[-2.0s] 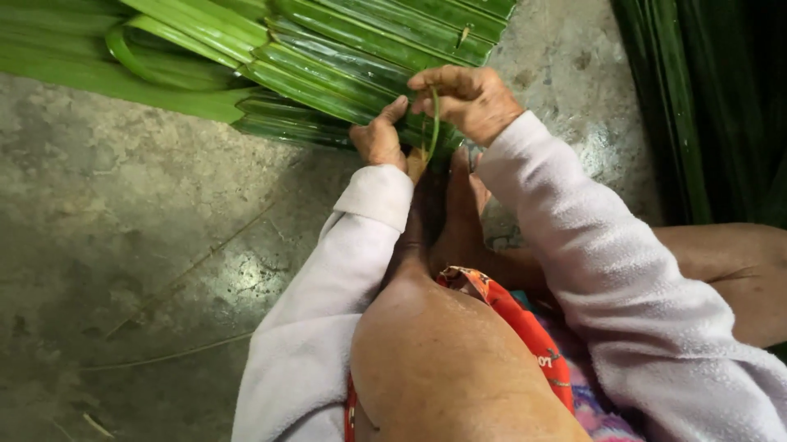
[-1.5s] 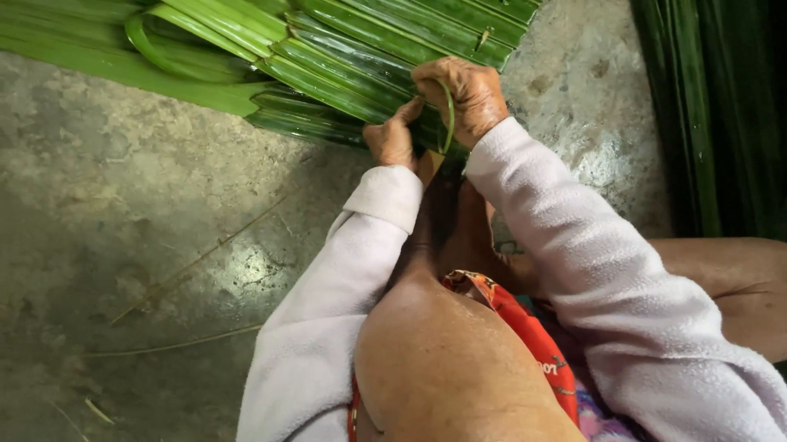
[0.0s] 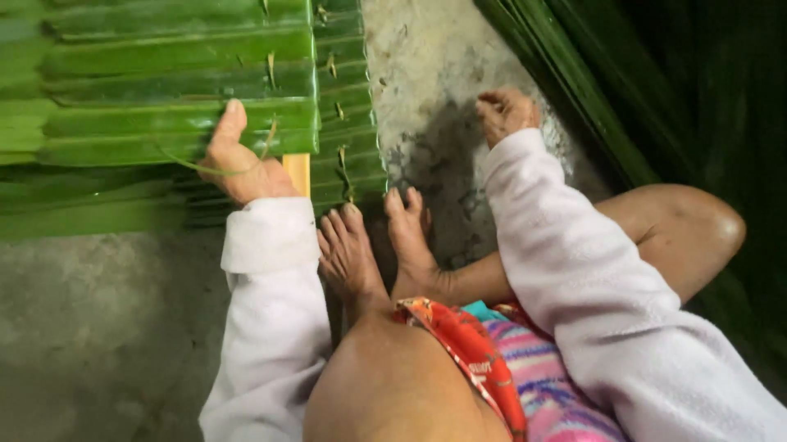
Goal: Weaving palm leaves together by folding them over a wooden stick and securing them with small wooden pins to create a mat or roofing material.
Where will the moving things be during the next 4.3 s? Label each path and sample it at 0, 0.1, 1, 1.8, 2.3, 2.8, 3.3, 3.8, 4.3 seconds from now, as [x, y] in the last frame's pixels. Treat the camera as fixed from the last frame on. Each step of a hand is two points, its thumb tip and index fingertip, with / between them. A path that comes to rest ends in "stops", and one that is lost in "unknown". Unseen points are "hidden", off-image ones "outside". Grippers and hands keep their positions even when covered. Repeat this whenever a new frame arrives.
stitched palm leaf panel: [178, 83] [172, 84] [191, 85] [190, 126] stops
flat wooden stick: [296, 174] [293, 175] [303, 161] [305, 199] stops
thin green stitching strip: [203, 167] [269, 144] [233, 140] [220, 151] [207, 162] stops
bunch of long palm leaves: hidden hidden [549, 68] [404, 111] [384, 139] [400, 152] [385, 142] [403, 148] [399, 136]
left hand: [239, 89]/[214, 106] [235, 102]/[213, 125] [241, 117]/[236, 136] [375, 167]/[349, 137] [395, 157]/[375, 137] [379, 158]/[363, 128] [396, 158]/[375, 136] [372, 146]/[370, 147] [372, 140]/[369, 146]
right hand: [483, 107]/[483, 98] [471, 112]/[472, 104] [552, 109]/[570, 74] [457, 173]/[449, 111] [450, 184]/[432, 143] [502, 86]/[521, 36] [444, 192]/[427, 155] [440, 162]/[440, 101] [439, 149]/[435, 118]

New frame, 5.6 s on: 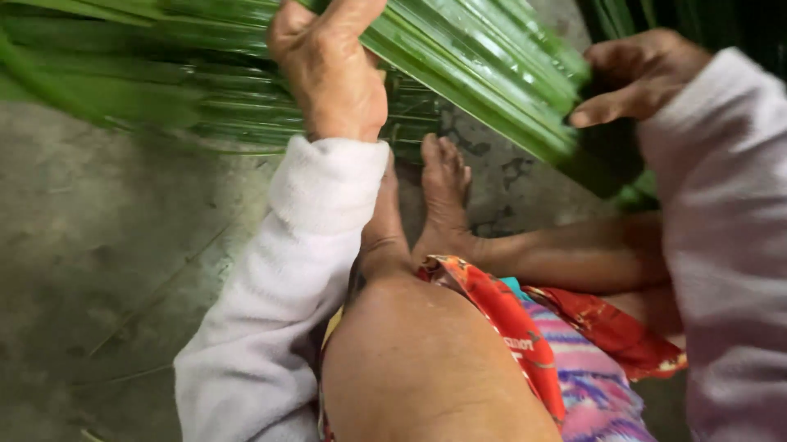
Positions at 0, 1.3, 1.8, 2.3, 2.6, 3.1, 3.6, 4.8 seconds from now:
bunch of long palm leaves: [486, 74] [367, 89] [376, 88] [376, 88] [377, 83] [380, 92] [385, 98] [318, 95]
left hand: outside/[316, 41] [285, 74]/[266, 98] [331, 100]/[357, 96] [339, 89]/[353, 90] [337, 79]/[347, 77] [331, 84]/[331, 83] [337, 84]/[314, 87] [343, 90]/[334, 98]
right hand: [590, 125]/[569, 79] [455, 108]/[448, 59] [450, 100]/[416, 52] [448, 100]/[419, 51] [448, 100]/[418, 50] [434, 99]/[446, 51] [401, 128]/[433, 82] [348, 90]/[368, 78]

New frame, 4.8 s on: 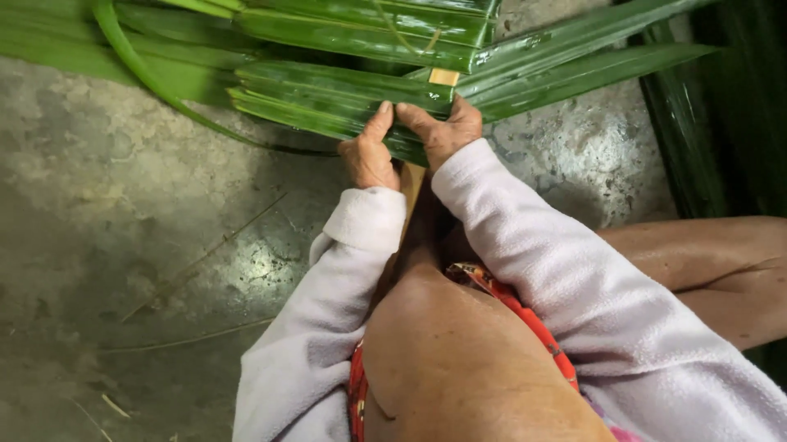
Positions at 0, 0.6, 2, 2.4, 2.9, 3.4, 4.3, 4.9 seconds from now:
bunch of long palm leaves: [363, 108] [348, 114] [348, 104] [343, 106] [343, 116] [340, 113] [306, 125] [315, 126]
left hand: [386, 106]/[373, 113] [381, 95]/[372, 116] [324, 111]/[317, 100] [305, 105]/[313, 97] [308, 112]/[287, 109] [265, 76]/[269, 72] [279, 94]/[259, 123] [286, 119]/[286, 136]
right hand: [394, 107]/[413, 98] [392, 111]/[414, 107] [408, 119]/[428, 115] [410, 122]/[425, 118] [404, 129]/[421, 125] [400, 129]/[416, 126] [398, 131]/[414, 122] [429, 107]/[439, 101]

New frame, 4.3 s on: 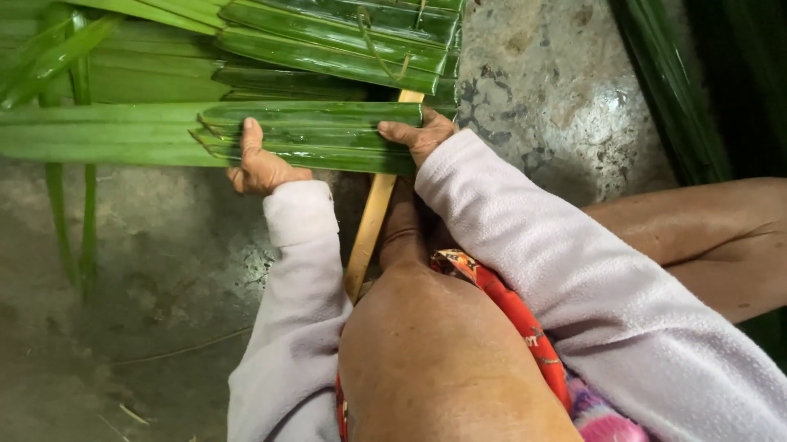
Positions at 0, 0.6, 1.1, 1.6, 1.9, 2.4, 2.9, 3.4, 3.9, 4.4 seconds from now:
flat wooden stick: [373, 221] [373, 221] [373, 221] [373, 221] [373, 221] [385, 187] [385, 189] [383, 193] [386, 187] [392, 164]
bunch of long palm leaves: [283, 135] [290, 135] [288, 93] [289, 86] [294, 89] [300, 73] [303, 82] [302, 80] [303, 83] [302, 87]
left hand: [251, 108]/[240, 138] [261, 131]/[265, 148] [247, 81]/[250, 97] [251, 71]/[249, 82] [255, 76]/[244, 111] [251, 53]/[252, 71] [255, 61]/[265, 77] [254, 59]/[258, 82] [351, 87]/[341, 108] [379, 95]/[378, 86]
right hand: [375, 130]/[391, 118] [402, 102]/[414, 93] [406, 120]/[412, 88] [408, 110]/[415, 79] [412, 106]/[417, 72] [412, 102]/[414, 78] [424, 68]/[424, 63] [417, 70]/[422, 64] stops

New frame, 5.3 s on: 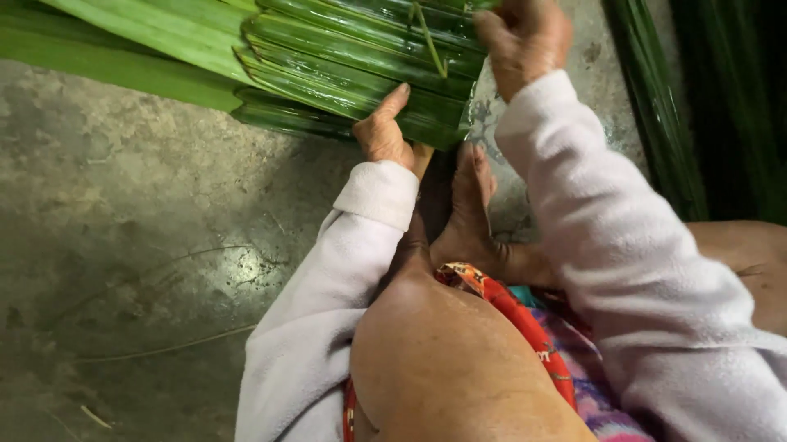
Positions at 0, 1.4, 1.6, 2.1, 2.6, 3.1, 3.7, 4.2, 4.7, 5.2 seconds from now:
stitched palm leaf panel: [357, 55] [348, 61] [351, 66] [347, 70] [348, 71] [345, 74] [338, 78] [344, 60] [349, 67] [346, 60]
flat wooden stick: [422, 160] [417, 161] [415, 162] [413, 161] [414, 163] [412, 164] [411, 169] stops
thin green stitching strip: [429, 39] [486, 43] [482, 58] [456, 96] [460, 92] [452, 102] [425, 122] [414, 129] [417, 104] [413, 82]
left hand: [400, 92]/[398, 87] [396, 93]/[396, 89] [393, 91]/[391, 84] [391, 92]/[390, 85] [393, 95]/[392, 87] [392, 94]/[391, 87] [388, 95]/[391, 88] [383, 97]/[380, 87] [388, 90]/[393, 89] [379, 77]/[386, 73]
right hand: [482, 24]/[495, 21] outside [490, 63]/[491, 54] [453, 79]/[448, 72] [451, 77]/[447, 70] [449, 79]/[440, 78] [447, 89]/[434, 90] [430, 101]/[427, 93] [440, 79]/[431, 77] [443, 106]/[442, 83]

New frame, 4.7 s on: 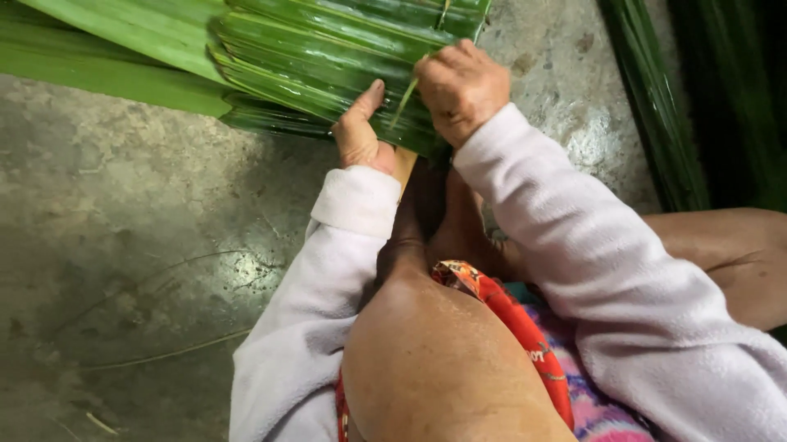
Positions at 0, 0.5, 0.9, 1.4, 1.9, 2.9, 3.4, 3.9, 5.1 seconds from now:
thin green stitching strip: [403, 101] [400, 75] [407, 68] [409, 60] [415, 61] [411, 52] [411, 57] [416, 53] [405, 71]
left hand: [374, 84]/[380, 82] [363, 72]/[371, 66] [367, 70]/[373, 66] [364, 67]/[372, 64] [370, 69]/[378, 66] [372, 67]/[375, 65] [366, 72]/[373, 69] [370, 67]/[376, 65] [365, 74]/[370, 80]
right hand: [427, 73]/[417, 71] [433, 98]/[431, 75] [427, 100]/[432, 108] [445, 133]/[434, 117] [428, 115]/[420, 103] [416, 112]/[415, 104] [424, 111]/[420, 98] [430, 112]/[424, 91] [415, 113]/[414, 114]

